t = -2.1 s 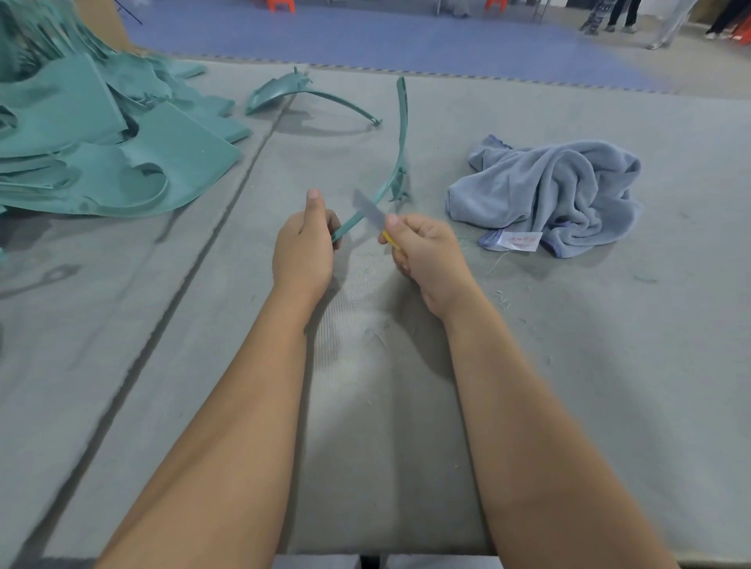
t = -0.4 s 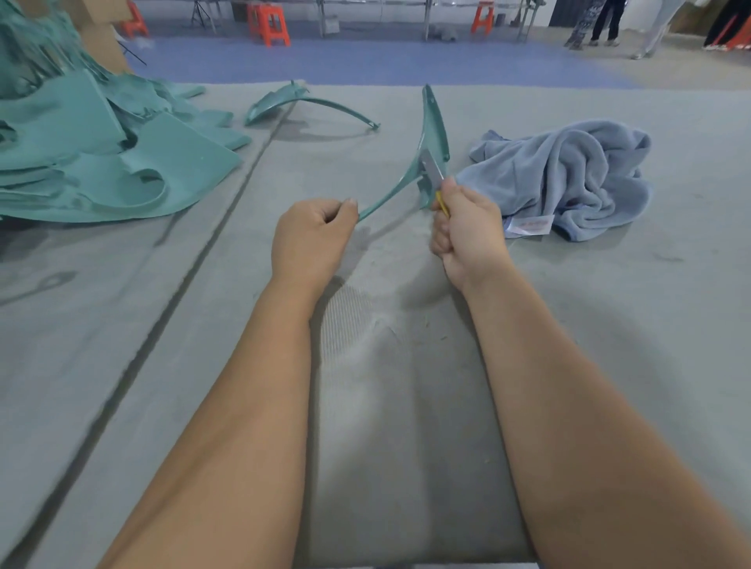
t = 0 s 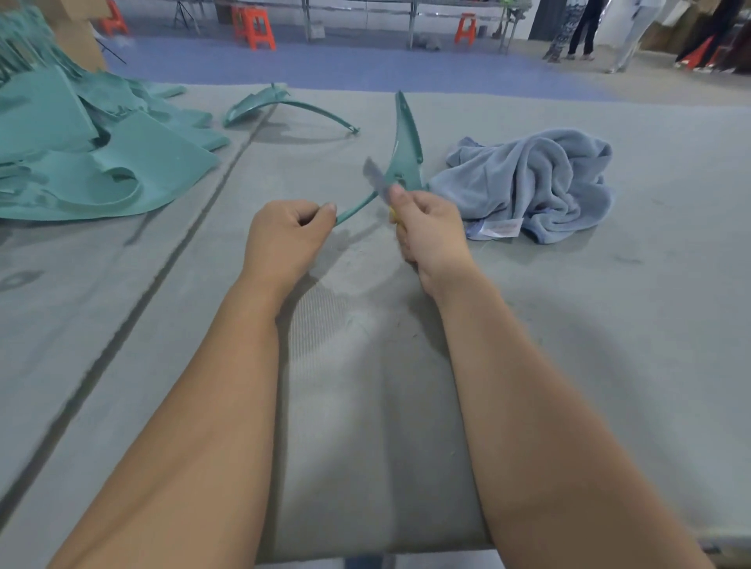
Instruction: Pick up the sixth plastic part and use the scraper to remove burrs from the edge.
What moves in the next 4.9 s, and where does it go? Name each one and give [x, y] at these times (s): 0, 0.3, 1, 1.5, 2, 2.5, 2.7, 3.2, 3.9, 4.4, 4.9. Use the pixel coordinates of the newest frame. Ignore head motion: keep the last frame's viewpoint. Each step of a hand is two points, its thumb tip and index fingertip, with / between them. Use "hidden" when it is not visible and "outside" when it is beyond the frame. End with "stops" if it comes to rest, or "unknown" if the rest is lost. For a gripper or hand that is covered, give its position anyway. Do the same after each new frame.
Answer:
teal curved plastic part: [405, 152] [409, 166] [401, 159] [405, 163] [403, 165] [413, 161] [421, 174] [402, 170] [402, 169] [402, 170] [406, 161]
yellow-handled scraper knife: [390, 202] [423, 189] [376, 212] [374, 216] [439, 189] [405, 193] [433, 184] [372, 216] [376, 211] [379, 210] [401, 196]
left hand: [331, 205]/[299, 229] [322, 211]/[297, 247] [317, 202]/[342, 198] [338, 222]/[340, 249] [325, 207]/[314, 240] [346, 224]/[371, 223] [375, 203]/[368, 248] [350, 206]/[341, 243] [342, 204]/[338, 244] [343, 203]/[333, 243] [343, 205]/[329, 245]
right hand: [391, 187]/[397, 222] [420, 175]/[414, 199] [376, 194]/[368, 222] [378, 204]/[373, 230] [444, 173]/[420, 191] [405, 183]/[398, 200] [433, 173]/[423, 187] [375, 201]/[374, 220] [379, 210]/[379, 229] [383, 208]/[382, 226] [403, 192]/[398, 204]

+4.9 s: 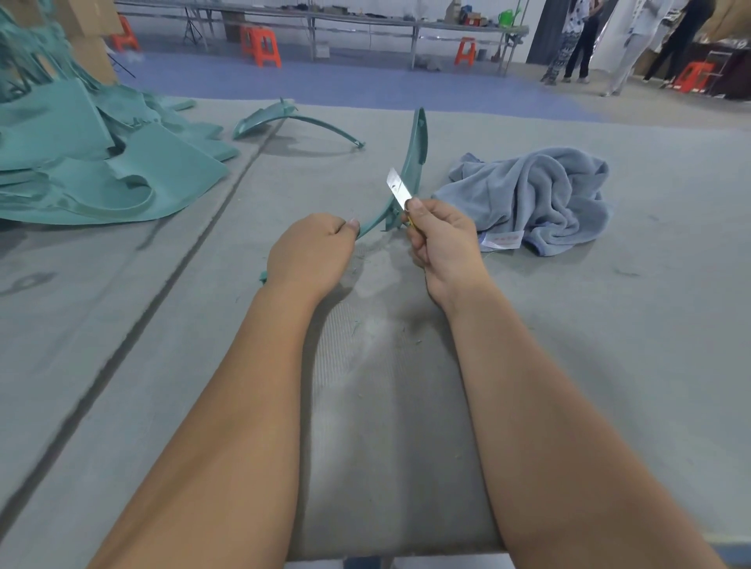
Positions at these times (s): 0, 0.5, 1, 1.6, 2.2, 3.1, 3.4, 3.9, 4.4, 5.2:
teal curved plastic part: [412, 174] [396, 195] [394, 208] [405, 188] [398, 203] [389, 197] [394, 176] [389, 201] [393, 175] [393, 195]
yellow-handled scraper knife: [406, 206] [457, 188] [410, 196] [379, 210] [431, 183] [431, 172] [368, 204] [417, 168] [372, 201] [455, 142]
left hand: [350, 215]/[336, 253] [326, 228]/[305, 258] [339, 221]/[339, 237] [373, 219]/[377, 229] [375, 223]/[375, 242] [355, 206]/[344, 229] [357, 204]/[347, 229] [356, 214]/[341, 238] [354, 212]/[341, 238] [355, 218]/[337, 245]
right hand: [408, 203]/[403, 214] [459, 187]/[450, 200] [409, 187]/[401, 205] [385, 210]/[386, 231] [430, 182]/[427, 200] [436, 171]/[431, 194] [374, 198]/[378, 221] [420, 169]/[417, 192] [377, 195]/[382, 221] [442, 154]/[439, 156]

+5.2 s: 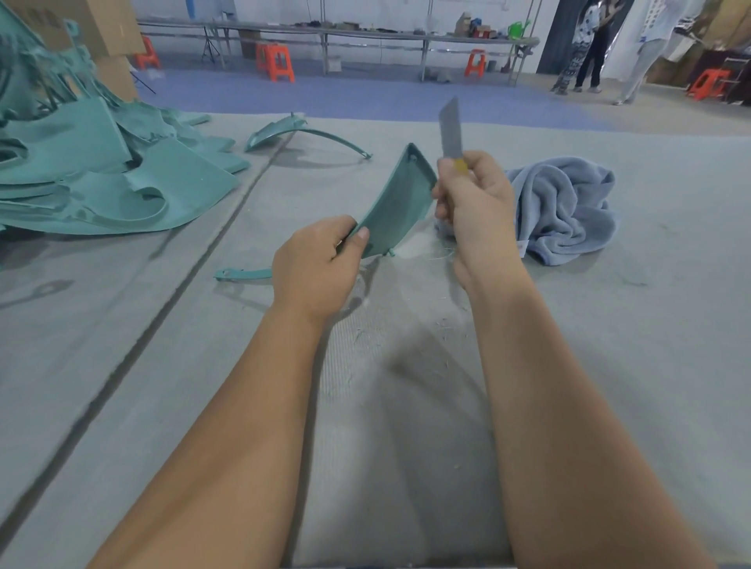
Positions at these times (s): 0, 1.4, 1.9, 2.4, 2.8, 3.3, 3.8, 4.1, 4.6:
yellow-handled scraper knife: [456, 155] [435, 170] [402, 185] [432, 160] [433, 168] [428, 178] [428, 181] [424, 185] [426, 173]
right hand: [444, 166]/[441, 168] [435, 169]/[427, 178] [410, 186]/[403, 194] [444, 166]/[435, 167] [447, 170]/[436, 174] [442, 181]/[431, 182] [442, 180]/[432, 184] [434, 185]/[424, 191] [437, 176]/[428, 176]

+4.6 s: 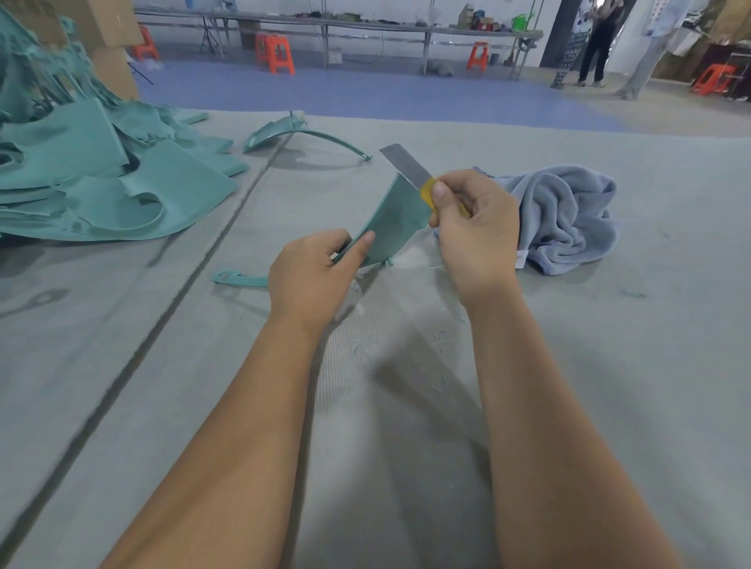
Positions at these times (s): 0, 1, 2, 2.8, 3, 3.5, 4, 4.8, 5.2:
teal curved plastic part: [395, 218] [386, 226] [394, 216] [396, 199] [398, 198] [391, 220] [383, 222] [391, 198] [384, 203]
yellow-handled scraper knife: [425, 187] [412, 205] [430, 184] [380, 226] [388, 218] [420, 197] [411, 203] [386, 213] [388, 222]
left hand: [366, 231]/[331, 273] [363, 230]/[341, 267] [363, 226]/[339, 264] [361, 224]/[355, 250] [364, 224]/[350, 258] [361, 236]/[338, 268] [355, 232]/[336, 266] [359, 226]/[354, 256] [339, 248]/[323, 272]
right hand: [437, 189]/[427, 190] [425, 203]/[412, 214] [442, 187]/[432, 195] [381, 230]/[383, 241] [395, 210]/[383, 231] [426, 191]/[415, 211] [417, 195]/[408, 217] [393, 204]/[390, 229] [395, 216]/[391, 245]

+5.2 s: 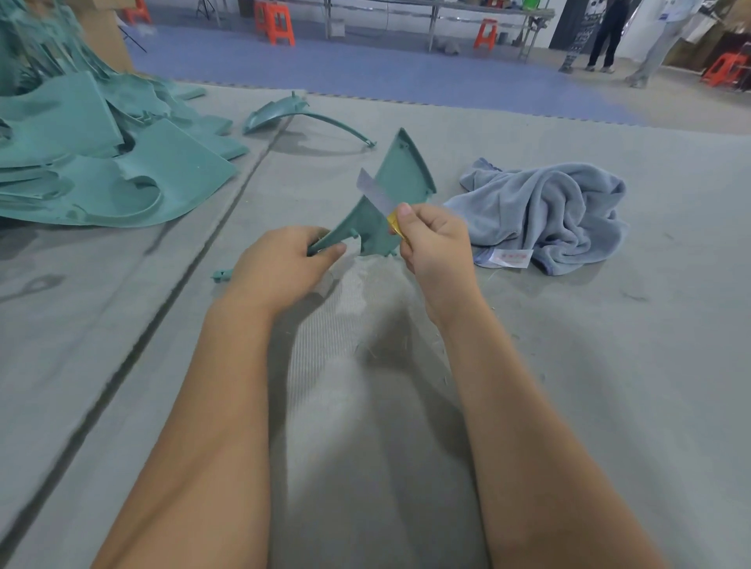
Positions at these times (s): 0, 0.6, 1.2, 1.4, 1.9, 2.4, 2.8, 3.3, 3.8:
teal curved plastic part: [390, 197] [388, 197] [384, 219] [386, 219] [411, 228] [400, 226] [420, 214] [435, 161] [385, 200]
yellow-handled scraper knife: [393, 217] [369, 228] [406, 202] [411, 201] [470, 174] [458, 179] [498, 198] [494, 175] [397, 216]
left hand: [342, 242]/[325, 266] [357, 240]/[327, 274] [353, 233]/[319, 292] [356, 234]/[316, 290] [367, 247]/[314, 290] [360, 233]/[303, 275] [345, 244]/[336, 241] [351, 203]/[385, 223] [287, 197]/[335, 216]
right hand: [400, 211]/[395, 241] [376, 214]/[382, 247] [419, 192]/[409, 225] [421, 194]/[410, 221] [443, 170]/[453, 195] [406, 200]/[444, 181] [461, 196]/[451, 195] [466, 176]/[468, 168] [364, 227]/[397, 224]

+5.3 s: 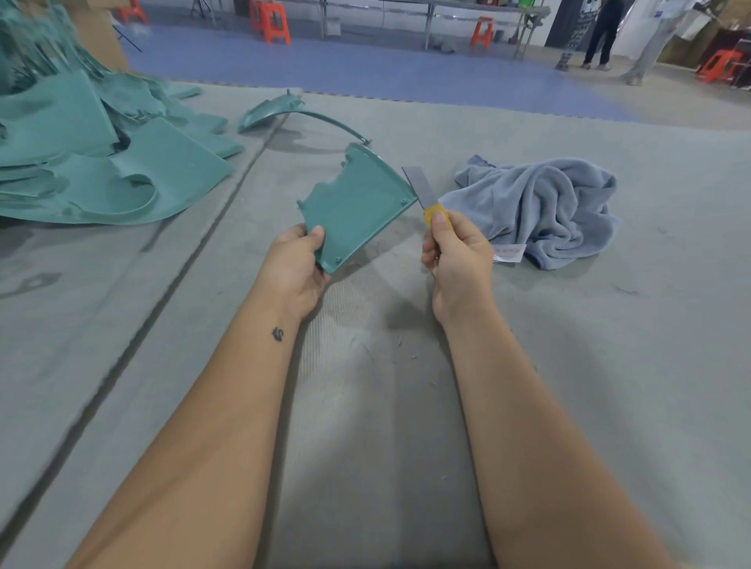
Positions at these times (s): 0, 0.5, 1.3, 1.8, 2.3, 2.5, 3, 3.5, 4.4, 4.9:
teal curved plastic part: [353, 208] [346, 207] [338, 203] [332, 202] [329, 197] [332, 196] [332, 193] [333, 185] [343, 199] [350, 203]
yellow-handled scraper knife: [432, 211] [425, 218] [423, 217] [399, 230] [418, 217] [429, 204] [390, 239] [351, 268] [397, 231] [408, 230]
left hand: [321, 232]/[335, 221] [314, 230]/[327, 218] [308, 229]/[319, 216] [303, 229]/[313, 216] [306, 228]/[316, 214] [314, 228]/[320, 212] [312, 222]/[323, 204] [309, 225]/[323, 207] [318, 231]/[334, 216] [324, 235]/[343, 219]
right hand: [434, 216]/[425, 220] [426, 221]/[417, 229] [426, 222]/[418, 230] [402, 236]/[392, 238] [419, 222]/[411, 229] [423, 216]/[421, 215] [391, 224]/[374, 255] [353, 262]/[355, 280] [400, 228]/[396, 245] [412, 222]/[404, 240]

